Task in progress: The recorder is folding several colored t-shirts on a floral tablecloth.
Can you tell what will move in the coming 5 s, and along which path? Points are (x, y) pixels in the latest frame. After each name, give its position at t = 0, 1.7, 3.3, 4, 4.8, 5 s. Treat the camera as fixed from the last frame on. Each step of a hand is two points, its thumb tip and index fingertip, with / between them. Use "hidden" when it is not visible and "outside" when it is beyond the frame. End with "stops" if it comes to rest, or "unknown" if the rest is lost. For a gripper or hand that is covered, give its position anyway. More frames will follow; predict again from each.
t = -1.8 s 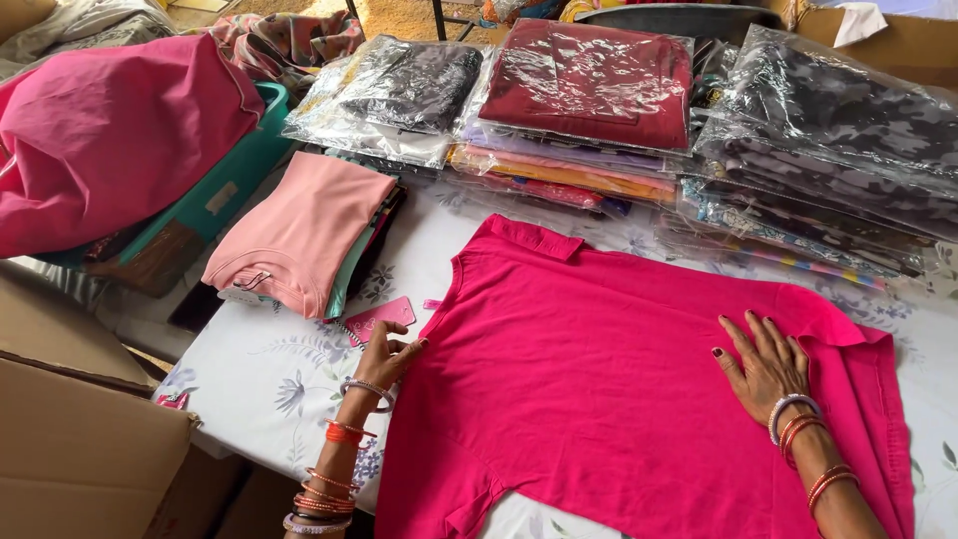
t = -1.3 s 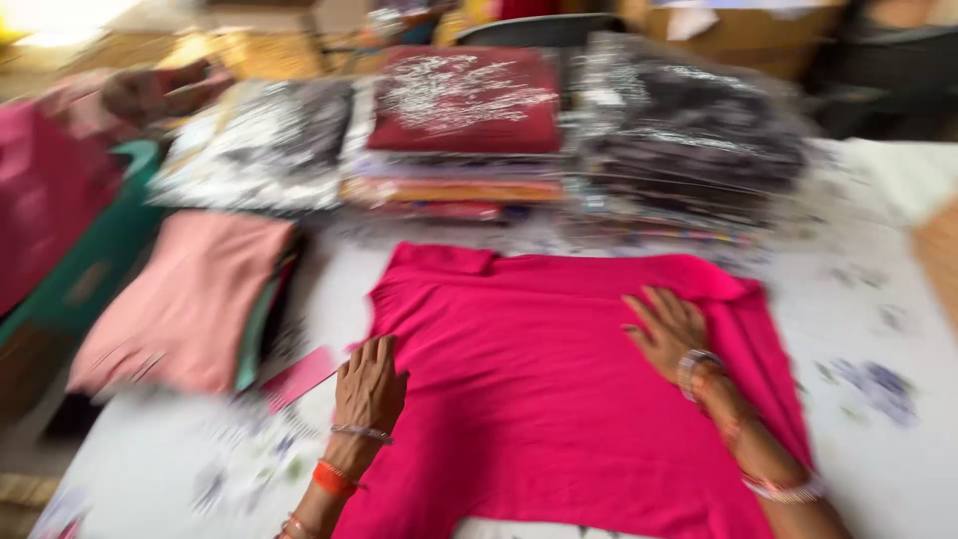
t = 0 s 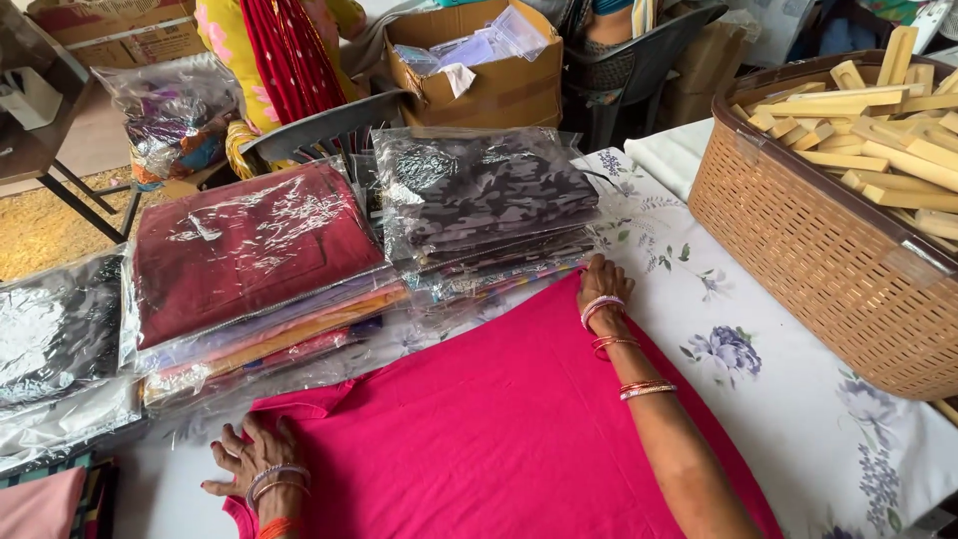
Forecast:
magenta t-shirt: (501, 449) (462, 461) (513, 464) (494, 470) (477, 482) (480, 481)
left hand: (284, 418)/(248, 418) outside outside outside outside/(238, 538) (303, 520)/(274, 523)
right hand: (586, 281)/(595, 267) outside/(671, 488) (749, 476)/(736, 472) (727, 500)/(720, 473) (628, 435)/(629, 381) (611, 421)/(627, 373)

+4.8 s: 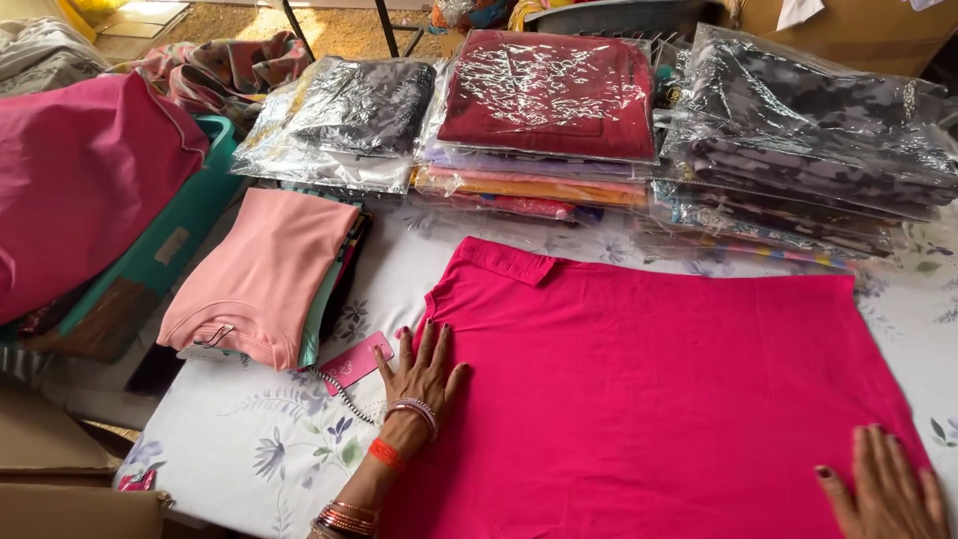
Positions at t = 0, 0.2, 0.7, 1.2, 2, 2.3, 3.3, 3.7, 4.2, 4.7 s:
magenta t-shirt: (636, 404) (632, 407) (631, 407) (622, 394) (617, 408) (621, 399) (626, 404) (607, 384) (617, 387) (627, 370)
left hand: (467, 366)/(444, 323) (485, 341)/(461, 331) (457, 289)/(447, 268) (509, 298)/(491, 258) (603, 353)/(604, 310) (528, 296)/(529, 264) (475, 338)/(468, 300) (620, 476)/(623, 414) outside/(581, 515) outside/(647, 494)
right hand: (814, 468)/(850, 422) (796, 445)/(847, 414) (814, 367)/(850, 336) (669, 364)/(677, 320) (611, 360)/(615, 320) (762, 310)/(785, 278) outside (639, 496)/(639, 432) (877, 452)/(936, 422) outside/(946, 516)

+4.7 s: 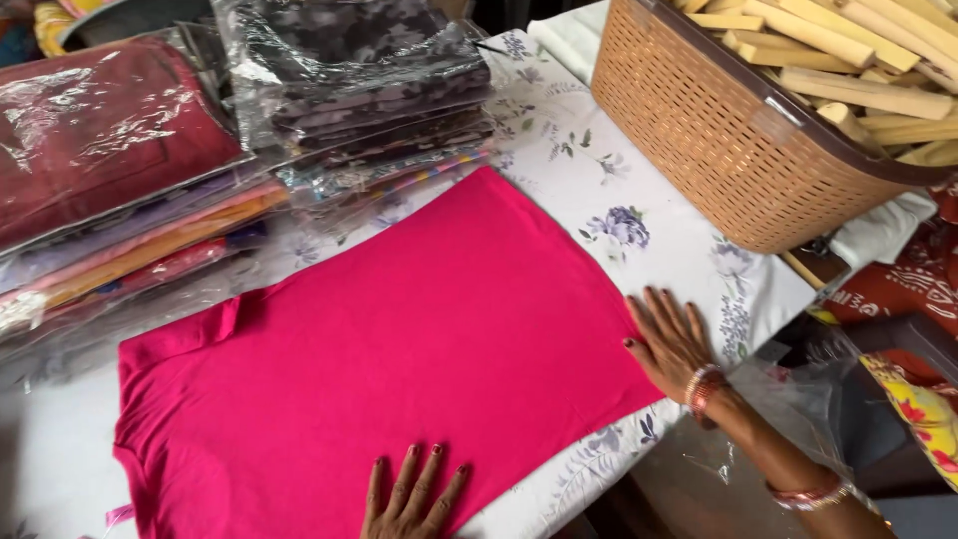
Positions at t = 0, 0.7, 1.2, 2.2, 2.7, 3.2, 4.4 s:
magenta t-shirt: (386, 374) (390, 376) (401, 375) (417, 404) (422, 388) (430, 383) (434, 371)
left hand: (476, 532)/(462, 464) (462, 519)/(453, 515) (497, 465)/(472, 405) (212, 452)/(154, 438) (319, 398)/(265, 381) (151, 450)/(123, 438) (288, 499)/(240, 462)
right hand: (624, 347)/(624, 301) (668, 397)/(665, 391) (495, 467)/(484, 392) (500, 248)/(511, 218) (441, 323)/(430, 273) (482, 225)/(490, 187) (510, 289)/(508, 246)

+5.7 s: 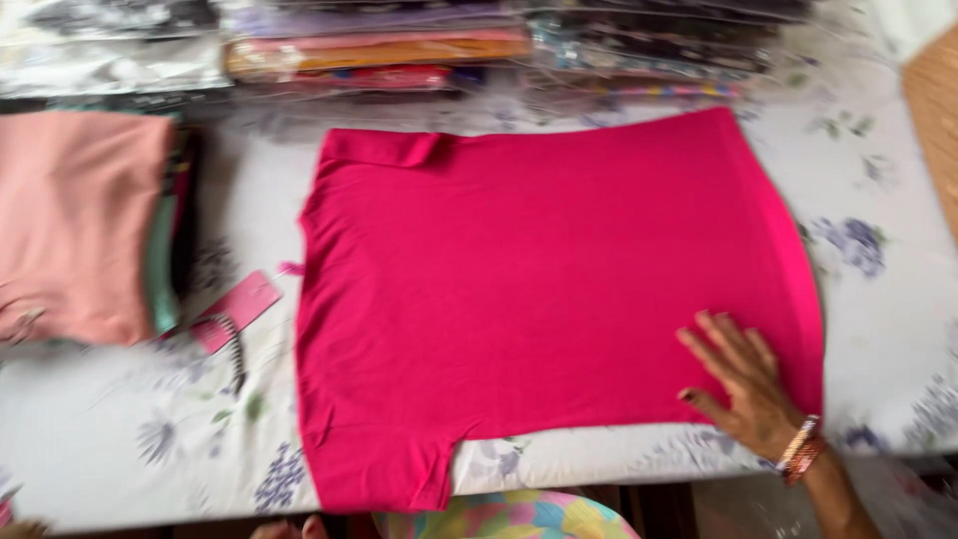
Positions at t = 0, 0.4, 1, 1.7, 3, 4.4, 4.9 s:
magenta t-shirt: (546, 277) (536, 277) (564, 272) (545, 253) (565, 254) (541, 244) (556, 254)
right hand: (685, 392)/(688, 327) (755, 377)/(766, 325) (662, 429)/(679, 372) (770, 297)/(779, 290) (793, 291)/(798, 300) (763, 267)/(783, 265) (595, 350)/(600, 282)

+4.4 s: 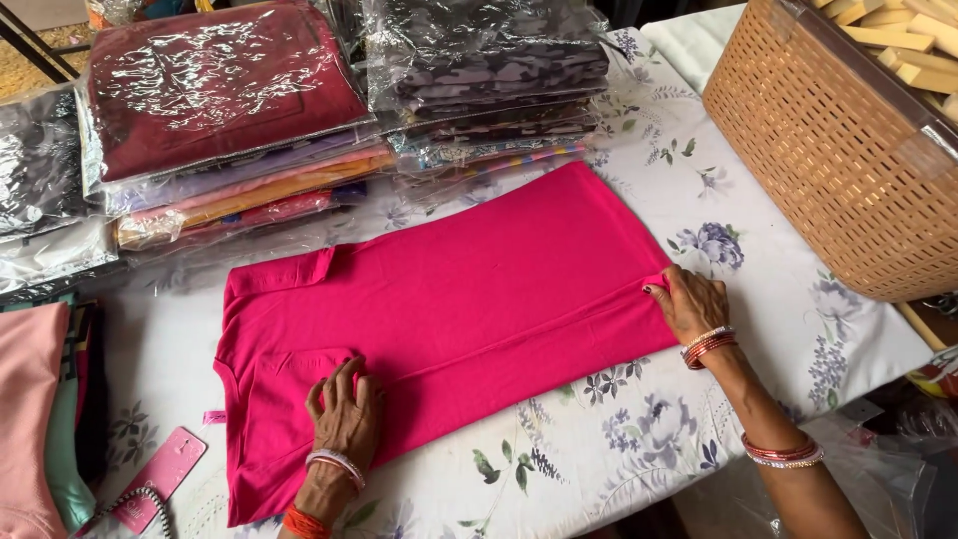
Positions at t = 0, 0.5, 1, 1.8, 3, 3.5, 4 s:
magenta t-shirt: (449, 329) (463, 337) (459, 354) (480, 333) (440, 348) (470, 341) (458, 339)
left hand: (378, 395)/(374, 380) (481, 481)/(478, 413) outside/(216, 518) (236, 489)/(276, 478) (342, 479)/(319, 429) (332, 319)/(306, 281) (317, 298)/(299, 275)
right hand: (647, 286)/(663, 279) (528, 415)/(512, 349) unknown

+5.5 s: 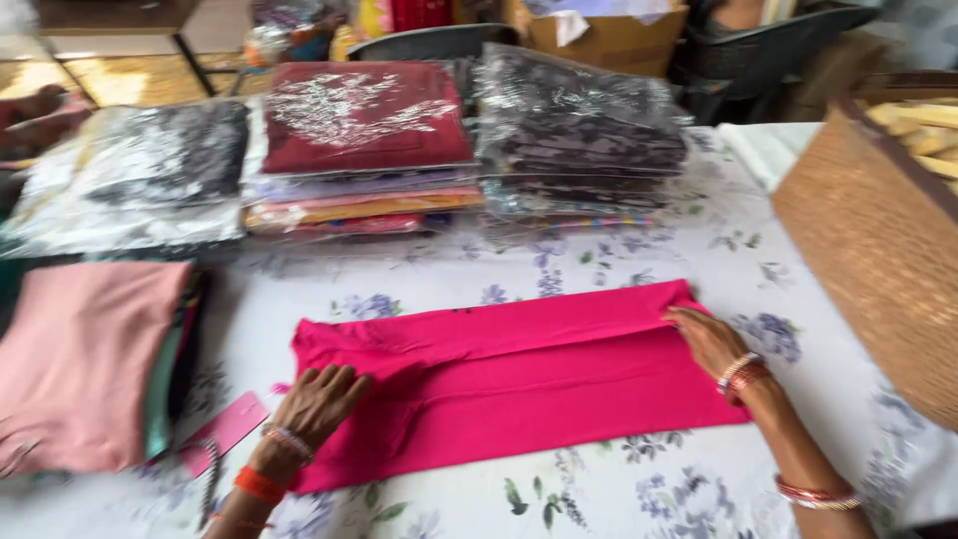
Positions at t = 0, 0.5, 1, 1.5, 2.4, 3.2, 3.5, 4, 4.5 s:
left hand: (342, 394)/(364, 373) (339, 427)/(325, 391) (307, 332)/(283, 321) (316, 321)/(299, 297) (320, 323)/(323, 290) (305, 318)/(337, 314) (313, 321)/(339, 314) stops
right hand: (683, 326)/(666, 310) (676, 336)/(660, 318) (682, 332)/(663, 317) (676, 324)/(651, 296) (656, 299)/(668, 266) (374, 387)/(361, 371) (408, 393)/(393, 390) (384, 381)/(383, 369) (389, 390)/(385, 374)

